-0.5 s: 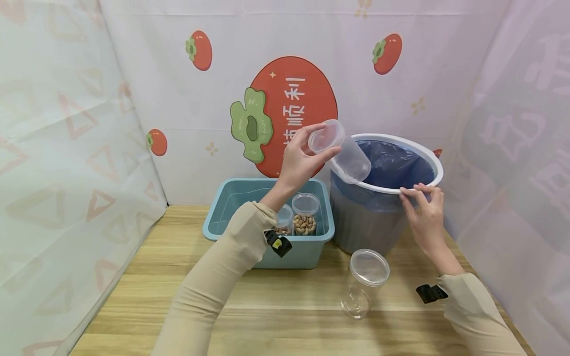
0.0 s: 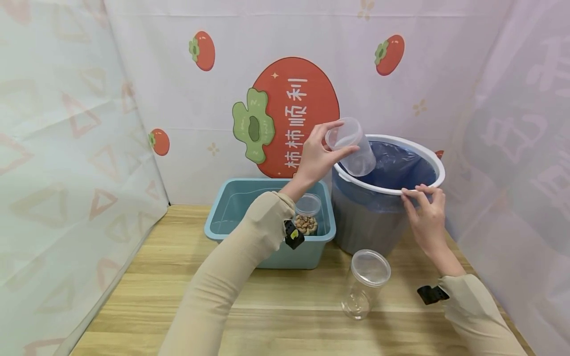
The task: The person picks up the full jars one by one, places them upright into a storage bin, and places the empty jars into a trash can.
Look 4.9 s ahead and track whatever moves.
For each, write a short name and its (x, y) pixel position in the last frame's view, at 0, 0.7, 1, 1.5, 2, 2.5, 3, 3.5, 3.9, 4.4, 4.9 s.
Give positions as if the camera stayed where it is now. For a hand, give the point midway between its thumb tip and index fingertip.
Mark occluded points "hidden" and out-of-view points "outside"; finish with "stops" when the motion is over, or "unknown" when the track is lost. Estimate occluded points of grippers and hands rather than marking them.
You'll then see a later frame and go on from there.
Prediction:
left hand: (351, 134) (358, 142) (359, 149) (354, 169) (360, 199) (366, 230) (367, 254) (370, 271) (372, 275) stops

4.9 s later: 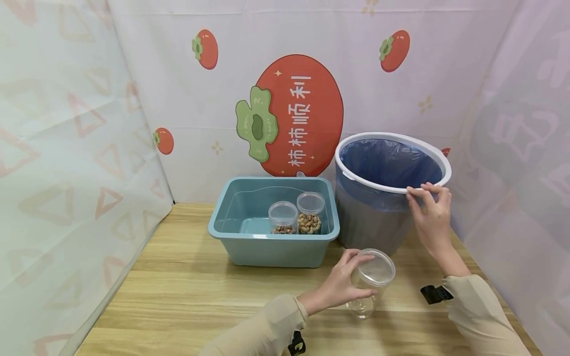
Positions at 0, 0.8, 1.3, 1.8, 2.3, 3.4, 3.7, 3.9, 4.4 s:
tall empty clear plastic jar: (370, 284) (361, 270) (356, 243) (349, 220) (337, 191) (339, 137) (349, 135) (352, 137) (358, 147)
left hand: (377, 278) (367, 260) (357, 235) (346, 209) (323, 178) (327, 129) (340, 124) (346, 126) (356, 138)

